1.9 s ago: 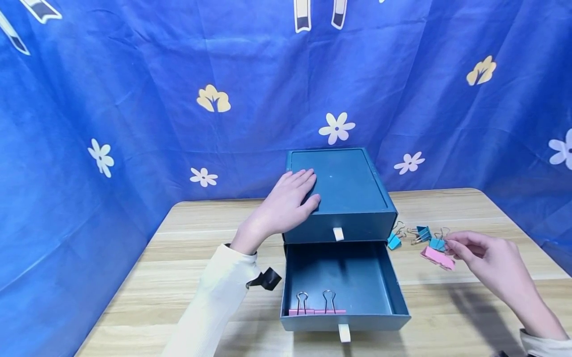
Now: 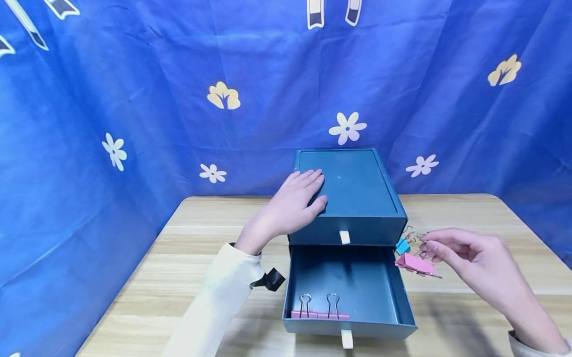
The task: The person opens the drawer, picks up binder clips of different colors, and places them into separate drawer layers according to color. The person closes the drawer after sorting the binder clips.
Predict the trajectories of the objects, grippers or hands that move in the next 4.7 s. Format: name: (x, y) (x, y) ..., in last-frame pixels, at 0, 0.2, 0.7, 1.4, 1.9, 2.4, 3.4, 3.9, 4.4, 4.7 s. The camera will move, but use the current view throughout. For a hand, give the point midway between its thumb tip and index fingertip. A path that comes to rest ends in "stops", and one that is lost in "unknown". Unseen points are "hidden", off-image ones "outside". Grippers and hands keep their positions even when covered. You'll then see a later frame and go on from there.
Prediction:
pink binder clip: (416, 264) (410, 261) (391, 268) (369, 300) (363, 313) stops
right hand: (415, 245) (408, 245) (383, 253) (350, 281) (345, 295) (345, 284) (373, 348) outside outside (311, 348)

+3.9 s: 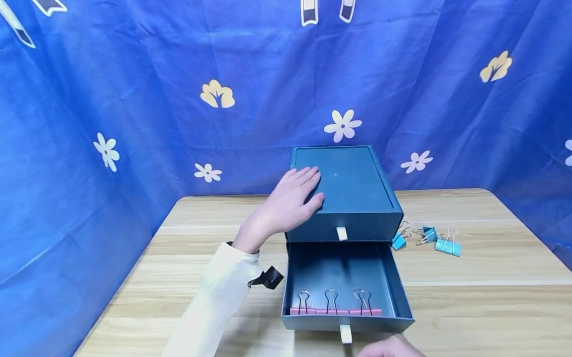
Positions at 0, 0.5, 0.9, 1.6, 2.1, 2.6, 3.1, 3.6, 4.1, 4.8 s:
dark blue drawer with white pull tab: (346, 293) (346, 293) (345, 293) (345, 288) (345, 282) (343, 274) (342, 268) (342, 262) (340, 256) (341, 253)
right hand: outside outside (310, 345) (313, 334) (312, 320) (310, 303) (311, 291) (310, 281) (310, 269) (308, 260)

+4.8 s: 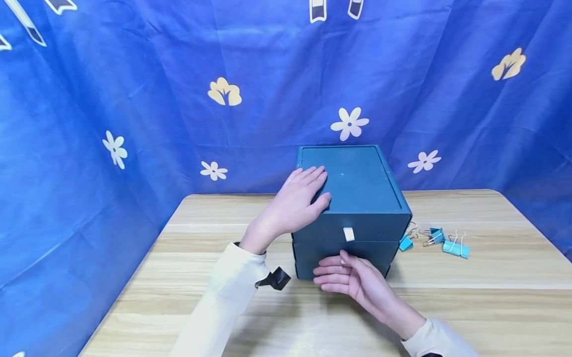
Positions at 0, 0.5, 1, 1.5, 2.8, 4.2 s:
dark blue drawer with white pull tab: (343, 272) (343, 272) (343, 272) (343, 272) (343, 272) (346, 295)
right hand: (314, 259) (313, 258) (311, 284) (316, 287) (322, 279) (324, 328)

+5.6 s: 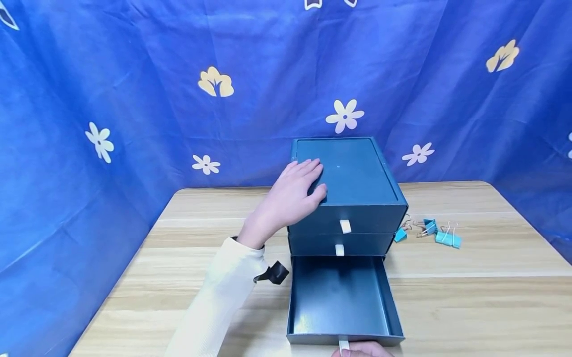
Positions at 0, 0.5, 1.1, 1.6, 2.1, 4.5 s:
turquoise binder clip: (400, 235) (400, 235) (400, 235) (400, 235) (401, 233) (397, 269)

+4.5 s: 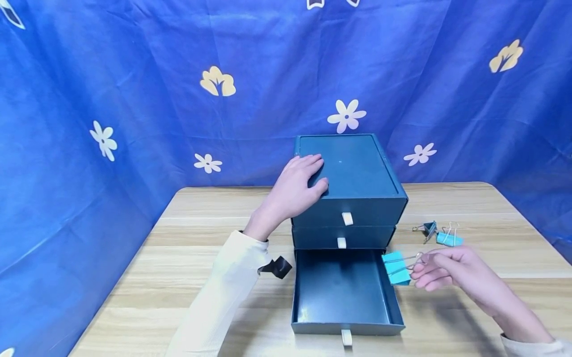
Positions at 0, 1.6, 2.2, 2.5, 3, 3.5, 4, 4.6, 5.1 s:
turquoise binder clip: (397, 269) (331, 301) (319, 308) (313, 313) stops
right hand: (406, 261) (328, 297) (308, 295) (295, 298) (290, 297) (336, 276) (413, 235) (451, 225) (442, 221)

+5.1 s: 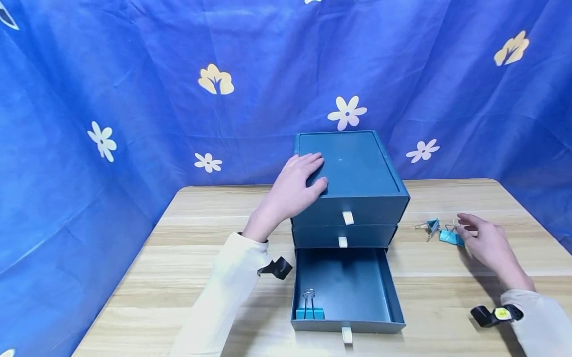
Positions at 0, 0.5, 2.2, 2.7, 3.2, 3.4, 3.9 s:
turquoise binder clip: (451, 237) (445, 247) (417, 261) (413, 268) (385, 277) (369, 287) (341, 308)
right hand: (445, 219) (435, 229) (413, 242) (408, 248) (376, 257) (358, 267) (325, 292)

